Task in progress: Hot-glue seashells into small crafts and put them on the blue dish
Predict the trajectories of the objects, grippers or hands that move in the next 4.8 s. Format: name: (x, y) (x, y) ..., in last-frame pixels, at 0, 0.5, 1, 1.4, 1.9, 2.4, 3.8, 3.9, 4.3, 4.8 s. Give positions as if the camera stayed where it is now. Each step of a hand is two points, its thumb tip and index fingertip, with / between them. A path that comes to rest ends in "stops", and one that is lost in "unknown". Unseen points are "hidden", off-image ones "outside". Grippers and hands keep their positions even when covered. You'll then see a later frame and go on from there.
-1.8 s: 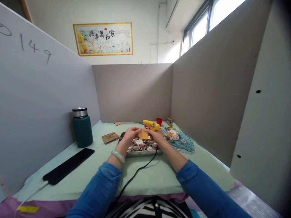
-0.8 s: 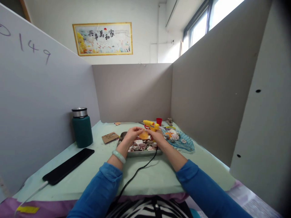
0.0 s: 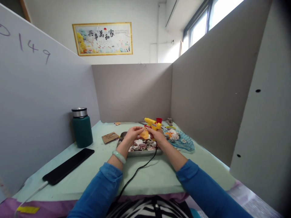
yellow hot glue gun: (153, 124) (152, 125) (151, 126) (151, 126) (152, 125) (153, 124) (148, 128) stops
orange scallop shell craft: (144, 134) (144, 135) (143, 135) (143, 135) (144, 135) (144, 135) (137, 131) stops
left hand: (145, 130)/(143, 129) (145, 130)/(142, 130) (145, 129)/(142, 130) (144, 130)/(142, 131) (145, 130)/(144, 130) (146, 132)/(145, 133) (137, 126)/(138, 127) stops
right hand: (147, 128)/(149, 130) (146, 129)/(148, 132) (146, 130)/(148, 132) (145, 131)/(148, 134) (146, 129)/(149, 132) (147, 129)/(149, 131) (144, 134)/(145, 135) stops

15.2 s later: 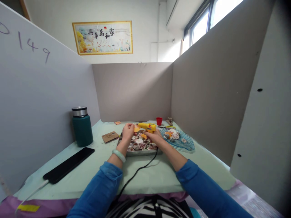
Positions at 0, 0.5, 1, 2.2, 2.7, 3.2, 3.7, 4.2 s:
yellow hot glue gun: (149, 127) (149, 127) (148, 127) (153, 124) stops
orange scallop shell craft: (136, 129) (137, 129) (137, 129) (142, 131) (142, 131) (143, 133) stops
left hand: (133, 125)/(133, 125) (134, 125)/(134, 126) (134, 125)/(134, 126) (140, 127)/(139, 127) (141, 127)/(140, 127) (144, 127)/(142, 128) stops
right hand: (145, 132)/(146, 136) (145, 132)/(146, 135) (145, 133)/(146, 136) (148, 127)/(149, 128) (148, 127)/(149, 131) stops

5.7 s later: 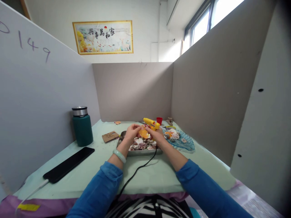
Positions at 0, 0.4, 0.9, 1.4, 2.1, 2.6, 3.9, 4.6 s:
yellow hot glue gun: (152, 124) (153, 124) (153, 124) (146, 134) (147, 139) stops
orange scallop shell craft: (143, 133) (144, 133) (144, 133) (137, 127) (143, 132) stops
left hand: (143, 127)/(140, 127) (144, 128)/(141, 129) (144, 128)/(141, 129) (136, 123)/(134, 124) (143, 128)/(141, 128) (145, 128)/(144, 128) (146, 132)/(145, 128) (145, 126)/(144, 128)
right hand: (146, 128)/(148, 131) (147, 127)/(149, 129) (147, 127)/(149, 129) (144, 138)/(147, 137) (146, 129)/(146, 128) (146, 129)/(146, 130) stops

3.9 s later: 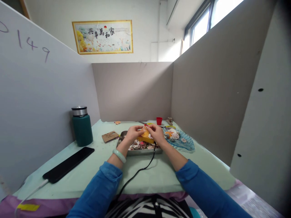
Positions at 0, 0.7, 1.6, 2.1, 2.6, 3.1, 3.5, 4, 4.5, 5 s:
left hand: (146, 132)/(145, 128) (144, 126)/(144, 128) (143, 126)/(142, 129) (142, 126)/(142, 129) (143, 127)/(143, 128) (145, 129)/(143, 129) (145, 129)/(144, 129) (143, 127)/(142, 129) stops

